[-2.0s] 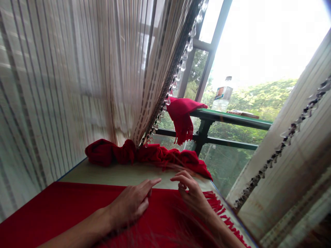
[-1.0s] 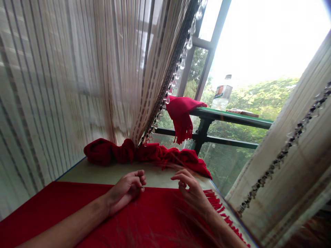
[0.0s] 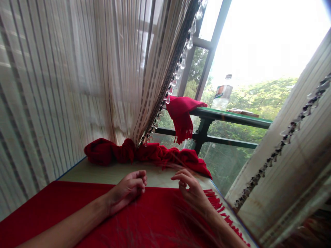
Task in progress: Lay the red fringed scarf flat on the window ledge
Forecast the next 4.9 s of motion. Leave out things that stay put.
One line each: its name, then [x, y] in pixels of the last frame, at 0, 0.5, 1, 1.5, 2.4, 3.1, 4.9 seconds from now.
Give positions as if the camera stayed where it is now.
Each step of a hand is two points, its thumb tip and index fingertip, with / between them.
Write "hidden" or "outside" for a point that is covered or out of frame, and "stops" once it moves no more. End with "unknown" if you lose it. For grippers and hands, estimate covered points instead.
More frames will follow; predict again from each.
left hand: [145, 188]/[145, 175] [147, 187]/[146, 176] [144, 190]/[147, 178] [152, 187]/[148, 180] [146, 168]/[133, 183] [141, 166]/[136, 179] [154, 184]/[153, 180]

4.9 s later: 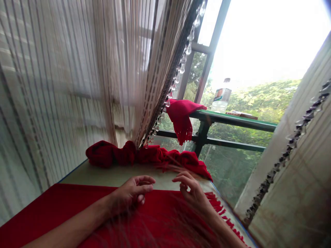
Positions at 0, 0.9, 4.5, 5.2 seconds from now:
red fringed scarf: [119, 223] [119, 223] [103, 206] [102, 206]
left hand: [155, 187]/[154, 183] [160, 193]/[159, 194] [158, 226]/[163, 200] [159, 224]/[165, 199]

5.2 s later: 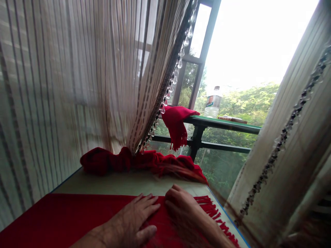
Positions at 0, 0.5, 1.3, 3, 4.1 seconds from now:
left hand: [155, 233]/[161, 206] [154, 234]/[161, 207] [154, 232]/[160, 207] [155, 242]/[160, 207] [155, 239]/[160, 206]
right hand: [169, 199]/[167, 201] [169, 197]/[166, 196] [169, 198]/[166, 198] [174, 184]/[171, 192] [177, 188]/[178, 195]

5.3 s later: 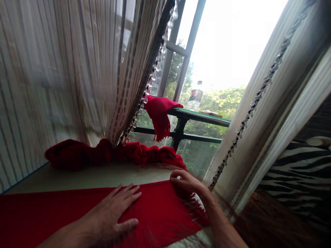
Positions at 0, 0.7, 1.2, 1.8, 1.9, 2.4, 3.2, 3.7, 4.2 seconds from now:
red fringed scarf: [75, 210] [85, 207] [91, 205] [99, 202] [99, 202] [99, 202] [98, 203] [83, 203] [61, 206]
right hand: [170, 180]/[170, 182] [170, 181]/[173, 184] [170, 177]/[174, 183] [168, 186]/[170, 184] [169, 188]/[171, 186] [168, 184]/[177, 188] [157, 182]/[157, 187] [141, 190]/[138, 176] [137, 203]/[139, 181]

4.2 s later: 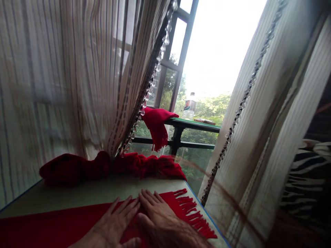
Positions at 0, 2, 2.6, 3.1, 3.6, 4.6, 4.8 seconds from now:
red fringed scarf: [78, 224] [73, 230] stops

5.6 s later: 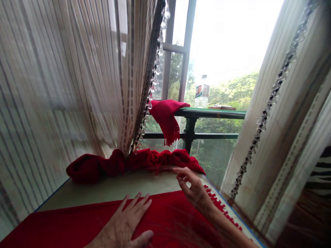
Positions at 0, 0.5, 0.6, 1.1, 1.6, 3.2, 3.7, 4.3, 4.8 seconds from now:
red fringed scarf: [96, 224] [96, 224] [96, 224] [96, 224] [96, 224] [109, 217] [99, 218] stops
right hand: [179, 177]/[173, 171] [179, 177]/[173, 174] [179, 178]/[173, 174] [177, 185]/[170, 181] [177, 186]/[170, 183] [168, 206]/[156, 205] unknown

